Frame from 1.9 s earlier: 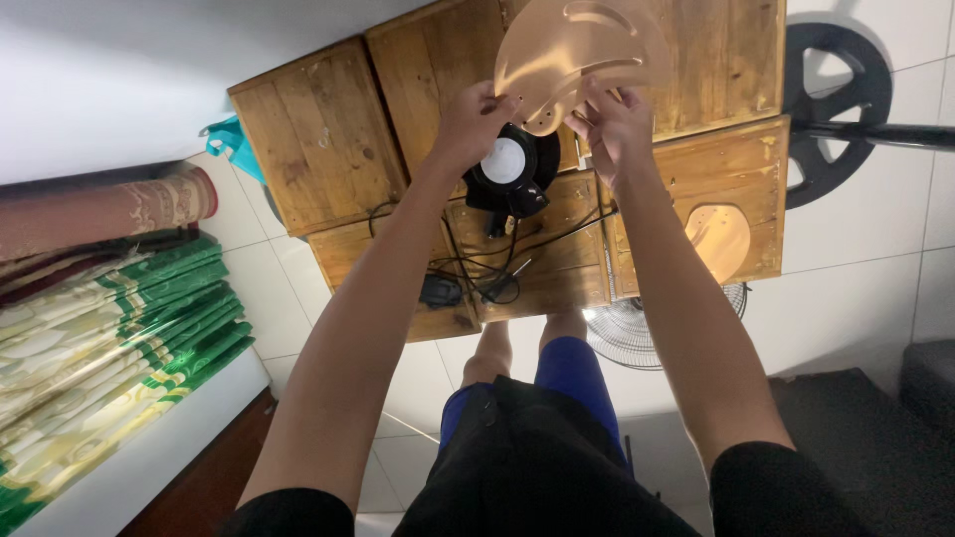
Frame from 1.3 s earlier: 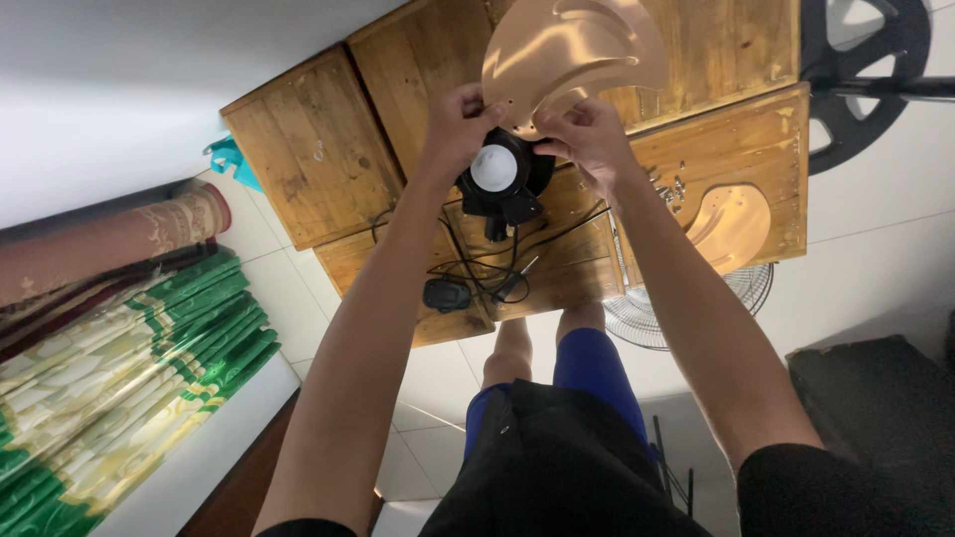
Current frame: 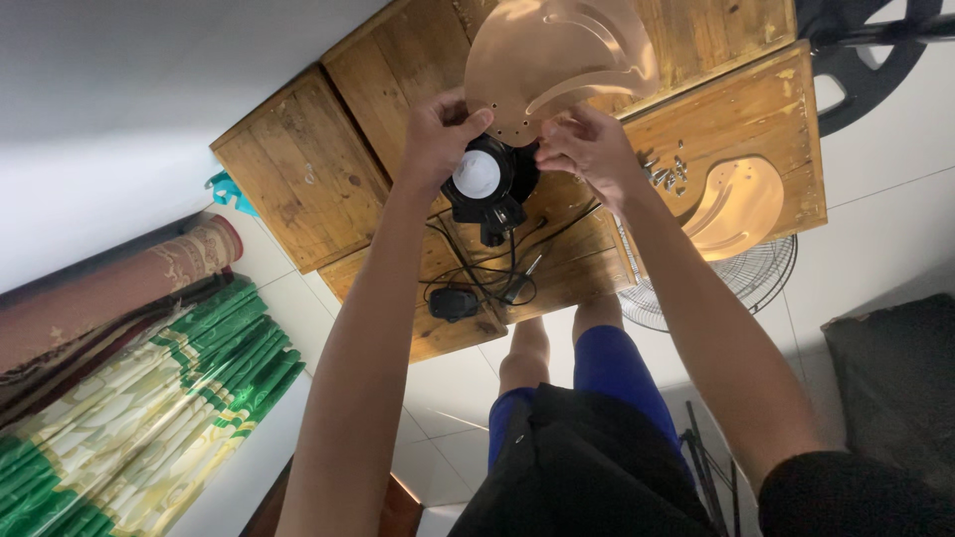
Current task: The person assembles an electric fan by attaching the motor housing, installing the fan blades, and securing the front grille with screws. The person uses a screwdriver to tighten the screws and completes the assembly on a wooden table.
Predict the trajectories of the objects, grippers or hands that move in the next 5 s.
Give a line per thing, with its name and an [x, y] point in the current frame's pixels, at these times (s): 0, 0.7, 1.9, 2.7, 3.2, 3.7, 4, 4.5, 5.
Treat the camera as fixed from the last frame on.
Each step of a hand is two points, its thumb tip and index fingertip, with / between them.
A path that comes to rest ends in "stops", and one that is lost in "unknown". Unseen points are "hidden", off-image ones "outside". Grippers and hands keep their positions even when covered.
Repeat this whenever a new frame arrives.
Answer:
copper fan blade: [552, 54] [545, 49] [548, 42] [519, 37] [509, 46] [506, 43] [507, 45] [500, 49] [504, 57]
small metal screw: hidden hidden [692, 170] [496, 113] [465, 128] hidden hidden hidden [489, 113]
left hand: [489, 112]/[487, 94] [488, 109]/[489, 92] [491, 102]/[493, 84] [465, 110]/[466, 96] [461, 109]/[463, 94] stops
right hand: [549, 125]/[546, 120] [673, 190]/[689, 185] [690, 171]/[697, 169] [499, 122]/[499, 100] [476, 130]/[468, 119] [471, 131]/[459, 117] [468, 127]/[460, 117] [472, 138]/[456, 126] [495, 113]/[491, 101]

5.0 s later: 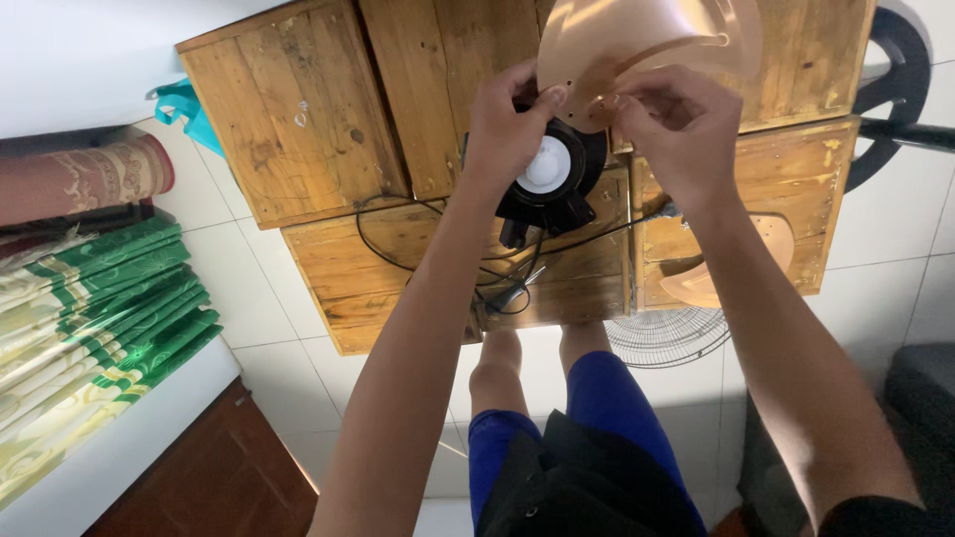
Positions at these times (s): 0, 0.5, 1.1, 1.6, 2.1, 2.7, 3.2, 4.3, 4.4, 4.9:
copper fan blade: [634, 37] [579, 8] [577, 2] [577, 9] [567, 5] [545, 16] [655, 15] [707, 229] [714, 226] [822, 213]
small metal screw: [613, 100] [678, 126] hidden hidden [637, 159] [697, 192] hidden hidden hidden hidden
left hand: [559, 91]/[560, 66] [531, 91]/[530, 76] [525, 93]/[524, 77] [527, 98]/[524, 83] [524, 98]/[525, 119] [519, 99]/[518, 108] [575, 91]/[572, 90] [651, 225]/[648, 225] [656, 225]/[652, 227] [685, 203]/[681, 204]
right hand: [621, 102]/[622, 87] [678, 128]/[677, 118] [640, 165]/[638, 150] [597, 127]/[598, 120] [619, 157]/[606, 177] [704, 189]/[705, 186] [734, 233]/[732, 230] [781, 167]/[779, 156] [788, 169]/[772, 174] [855, 242]/[852, 234]

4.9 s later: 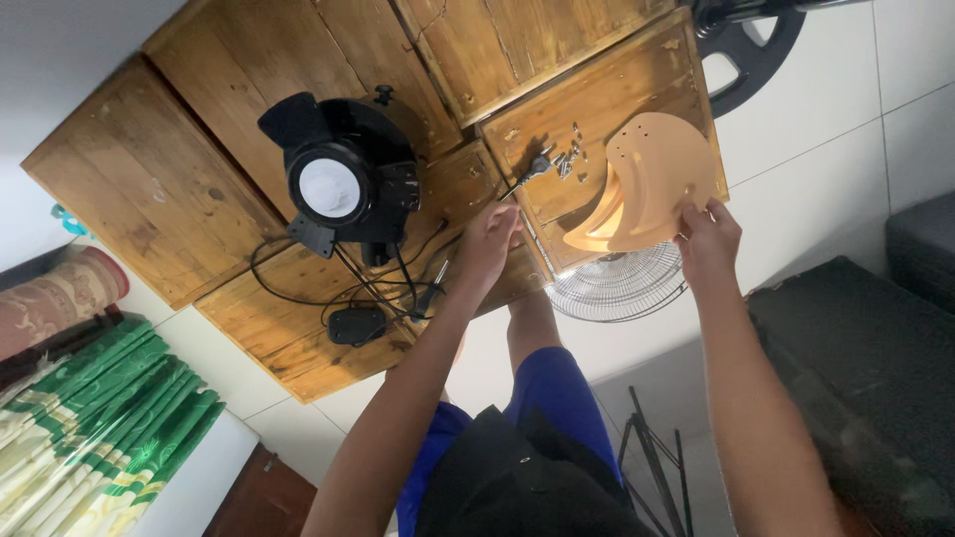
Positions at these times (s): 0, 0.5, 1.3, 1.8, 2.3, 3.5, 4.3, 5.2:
copper fan blade: [657, 182] [632, 196] stops
white round cap: [330, 186] [330, 186] [367, 192] [372, 191] [368, 176] [354, 207] [368, 158] [361, 154]
black three-armed blade hub: [331, 183] [331, 183] [368, 193] [374, 186] [368, 178] [359, 200] [361, 162] [363, 149]
left hand: [514, 209]/[519, 207] [384, 287]/[364, 268] [373, 218]/[329, 228] [377, 223]/[333, 220] [371, 198]/[332, 211] [369, 259]/[280, 205] [357, 230]/[286, 185] [366, 214]/[297, 180]
right hand: [690, 204]/[687, 196] [542, 206]/[558, 172] [400, 209]/[412, 212] [410, 214]/[412, 215] [402, 220]/[399, 219] [349, 265]/[337, 207] [298, 187]/[372, 193] [329, 200]/[390, 182]

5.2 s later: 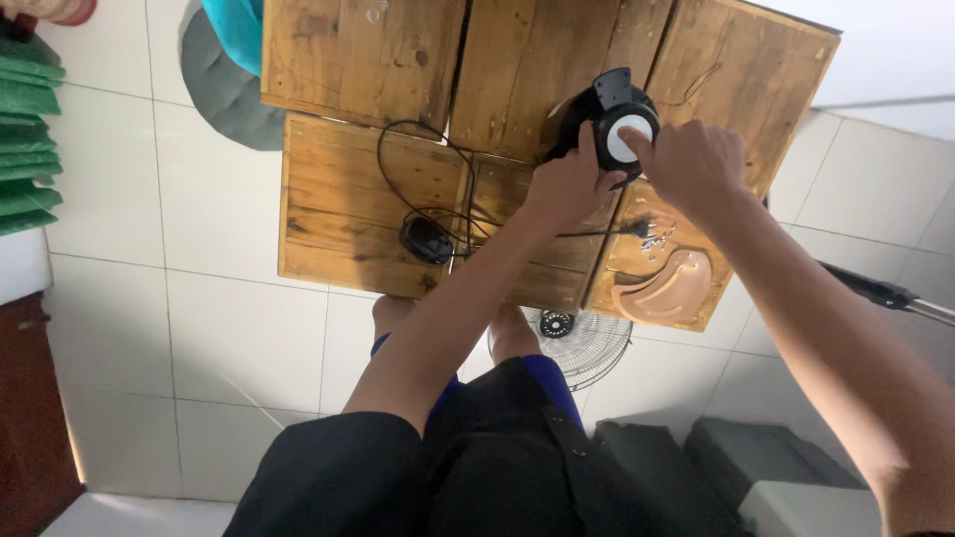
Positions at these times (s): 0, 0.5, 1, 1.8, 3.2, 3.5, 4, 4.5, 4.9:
white round cap: [628, 139] [620, 131] [620, 137] [618, 133] [604, 140] [599, 142] [608, 137] [611, 130] [611, 125]
black three-armed blade hub: [627, 137] [620, 128] [618, 136] [613, 132] [604, 135] [600, 138] [605, 132] [606, 129] [616, 123]
left hand: [622, 176]/[579, 120] [618, 168]/[575, 114] [616, 172]/[575, 121] [611, 172]/[568, 122] [593, 179]/[571, 155] [591, 177]/[561, 130] [596, 178]/[565, 136] [596, 186]/[558, 145] [599, 222]/[592, 205]
right hand: [635, 149]/[675, 168] [614, 152]/[597, 120] [611, 136]/[646, 140] [622, 142]/[655, 150] [592, 154]/[616, 136] [599, 165]/[589, 137] [596, 151]/[622, 135] [601, 143]/[630, 115] [626, 105]/[639, 104]

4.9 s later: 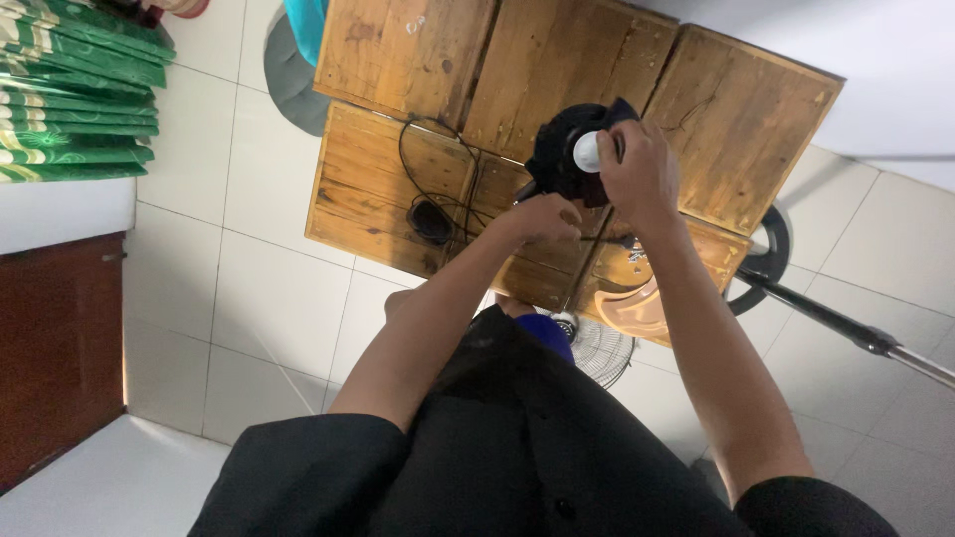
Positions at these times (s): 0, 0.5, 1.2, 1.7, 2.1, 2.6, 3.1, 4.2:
white round cap: [591, 151] [595, 155] [630, 75] [761, 104] stops
black three-armed blade hub: [592, 149] [601, 153] [594, 157] [611, 133] [620, 133] [632, 136] [641, 133] [761, 168]
left hand: [580, 236]/[578, 221] [558, 191]/[555, 127] [571, 190]/[563, 134] [584, 171]/[578, 115] [591, 172]/[580, 123] [618, 153]/[594, 117] [615, 148]/[593, 116] [643, 121]/[643, 115]
right hand: [601, 135]/[615, 136] [601, 168]/[607, 125] [631, 126]/[656, 116] [643, 135]/[640, 129] [677, 138]/[627, 146] [643, 158]/[637, 161] [633, 169]/[641, 178] [745, 205]/[728, 202]

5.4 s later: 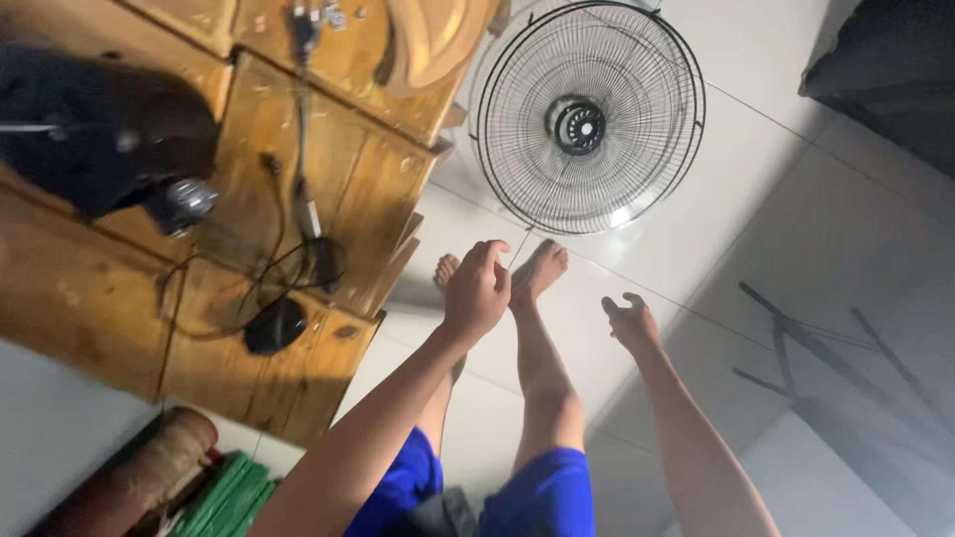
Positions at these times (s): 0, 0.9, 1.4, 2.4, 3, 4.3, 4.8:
black wire grille with open center ring: [577, 124] [616, 85] [721, 167] [657, 181] [613, 159] outside outside
left hand: [499, 261]/[501, 239] [537, 207]/[536, 210] [553, 293]/[551, 291] [580, 277]/[569, 294] [580, 295]/[548, 275] outside outside
right hand: [603, 300]/[626, 297] [632, 224]/[619, 228] [635, 337]/[619, 317] [617, 312]/[607, 306] [643, 285]/[640, 273] outside outside

